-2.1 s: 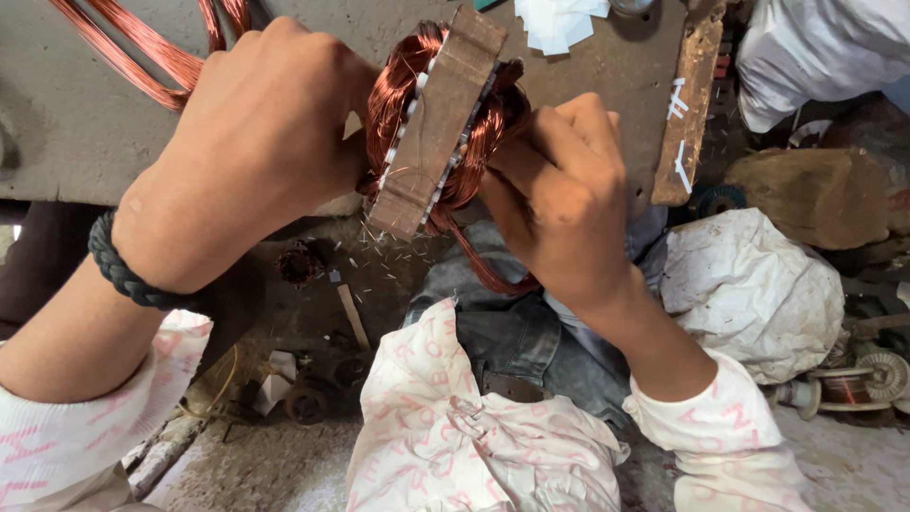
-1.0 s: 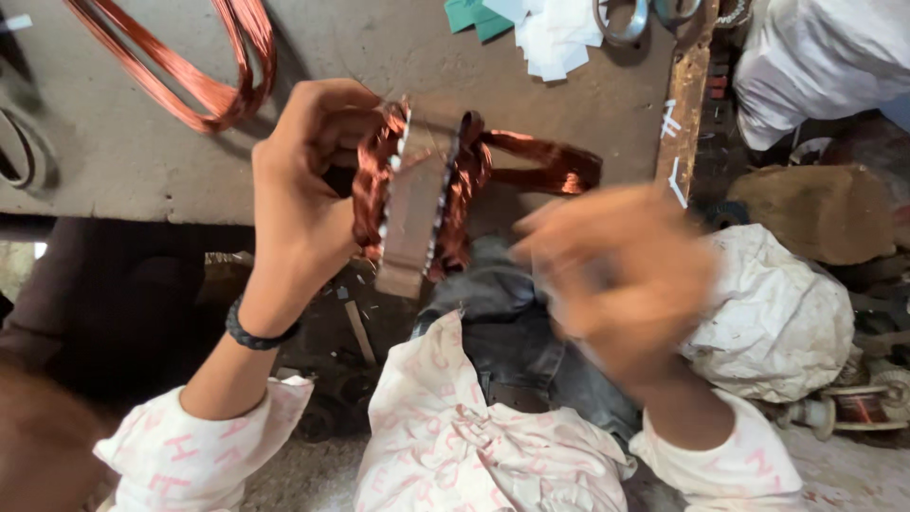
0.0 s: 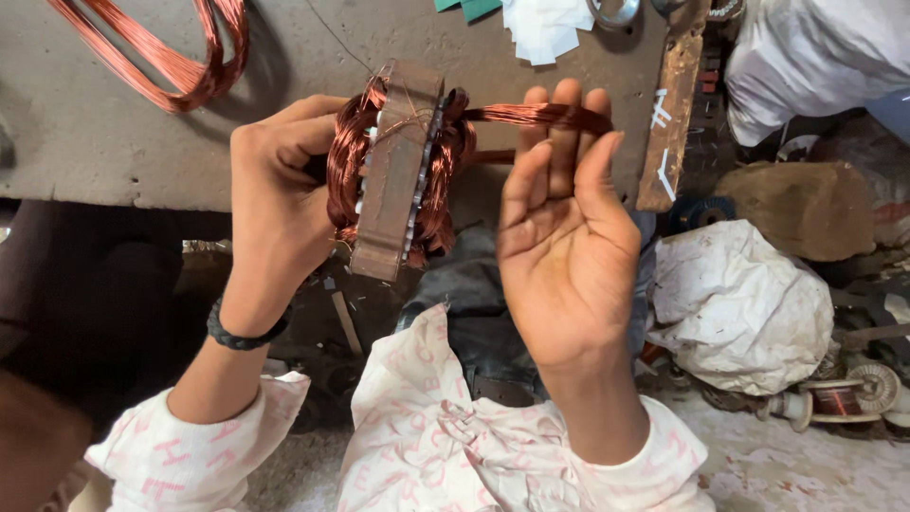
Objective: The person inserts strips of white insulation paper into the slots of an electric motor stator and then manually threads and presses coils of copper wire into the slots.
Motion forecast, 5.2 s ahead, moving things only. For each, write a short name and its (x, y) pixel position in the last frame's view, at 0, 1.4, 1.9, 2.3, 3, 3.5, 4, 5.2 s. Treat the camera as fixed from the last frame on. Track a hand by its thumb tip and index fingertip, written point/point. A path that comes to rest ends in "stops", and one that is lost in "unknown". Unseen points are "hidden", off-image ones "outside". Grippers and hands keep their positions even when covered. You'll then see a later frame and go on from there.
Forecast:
motor stator with copper windings: (395, 171) (397, 163) (411, 171) (410, 173) (413, 178) (405, 185) (417, 191) (404, 173)
left hand: (391, 157)/(384, 133) (351, 148)/(361, 161) (371, 178)/(391, 169) (389, 164)/(393, 143) (365, 193)/(363, 174) (384, 178)/(363, 165) (381, 179)/(380, 163) (415, 250)/(415, 177)
right hand: (619, 149)/(599, 105) (455, 183)/(479, 158) (464, 188)/(472, 178) (471, 188)/(472, 171) (468, 194)/(469, 175) (473, 199)/(478, 187) (475, 209)/(484, 204) (555, 237)/(575, 214)

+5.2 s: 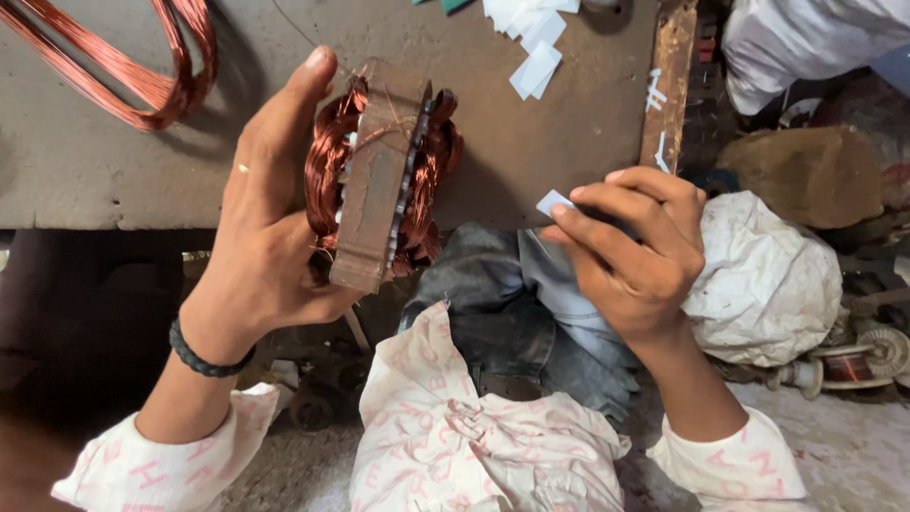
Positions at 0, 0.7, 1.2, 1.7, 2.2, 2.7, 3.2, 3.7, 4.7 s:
motor stator with copper windings: (380, 176) (385, 179) (386, 176) (397, 179) (398, 183) (386, 151) (362, 109) (418, 89) (412, 76)
white insulation paper strip: (555, 205) (556, 225) (465, 218) hidden hidden hidden hidden hidden hidden
left hand: (398, 254)/(391, 180) (397, 255)/(384, 171) (396, 260)/(381, 174) (393, 256)/(380, 174) (397, 260)/(384, 176) (399, 279)/(259, 129) (324, 170)/(253, 39) (490, 84)/outside (485, 97)/(399, 23)
right hand: (542, 230)/(560, 205) (579, 222)/(565, 202) (511, 223)/(499, 209) (457, 201)/(464, 200) (460, 203)/(460, 196) (452, 189)/(455, 180) (417, 179)/(415, 162) (454, 266)/(445, 205) (432, 201)/(421, 196)

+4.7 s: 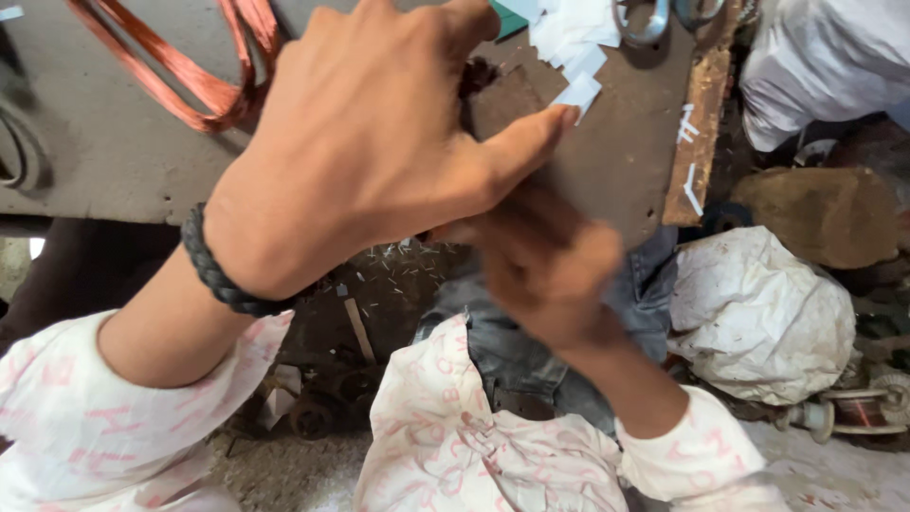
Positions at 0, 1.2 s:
motor stator with copper windings: (476, 92) (448, 157)
left hand: (542, 115)/(468, 45) (534, 350)/(361, 235)
right hand: (477, 209)/(470, 203) (554, 210)/(576, 88)

